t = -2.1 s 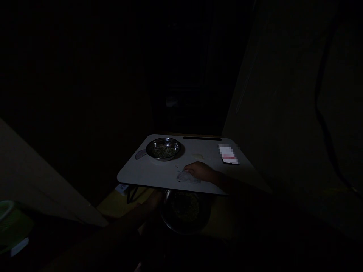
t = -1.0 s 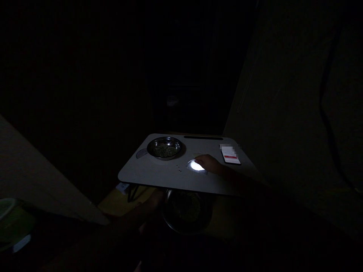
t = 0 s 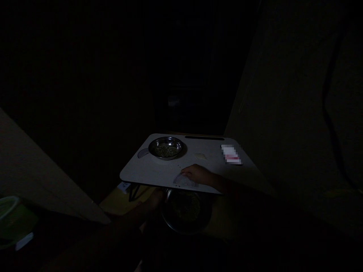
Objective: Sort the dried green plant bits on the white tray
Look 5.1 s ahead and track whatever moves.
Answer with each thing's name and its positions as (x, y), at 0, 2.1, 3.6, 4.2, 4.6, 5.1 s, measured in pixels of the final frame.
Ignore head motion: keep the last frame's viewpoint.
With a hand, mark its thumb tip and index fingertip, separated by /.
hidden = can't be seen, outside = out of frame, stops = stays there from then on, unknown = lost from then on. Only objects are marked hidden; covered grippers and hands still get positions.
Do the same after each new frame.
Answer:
clear plastic scraper: (184, 181) (184, 174) (178, 171) (178, 182) (180, 179) (172, 180)
right hand: (184, 174)/(180, 176) (184, 169)/(183, 173) (178, 165)/(178, 169) (178, 176)/(175, 178) (180, 173)/(178, 175) (172, 174)/(170, 176)

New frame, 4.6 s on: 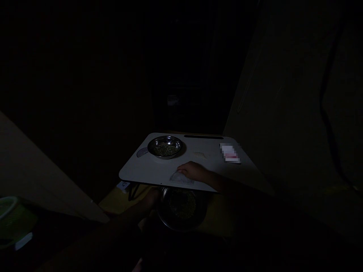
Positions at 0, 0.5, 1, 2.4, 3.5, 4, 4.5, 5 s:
clear plastic scraper: (180, 178) (171, 179) (175, 178) (194, 157) (212, 152) (212, 152) (206, 153) (211, 152)
right hand: (180, 172)/(177, 174) (171, 173)/(169, 175) (174, 173)/(172, 175) (197, 152)/(196, 155) (214, 148)/(214, 151) (216, 150)/(215, 151) (209, 149)/(209, 151) (214, 149)/(214, 151)

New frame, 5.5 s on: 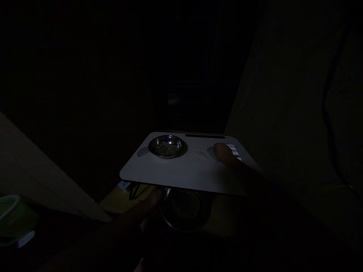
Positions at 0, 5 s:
large steel bowl: (185, 207) (177, 210)
left hand: (166, 193)/(170, 191) (154, 199)/(157, 197)
right hand: (216, 149)/(216, 151) (164, 154)/(165, 150)

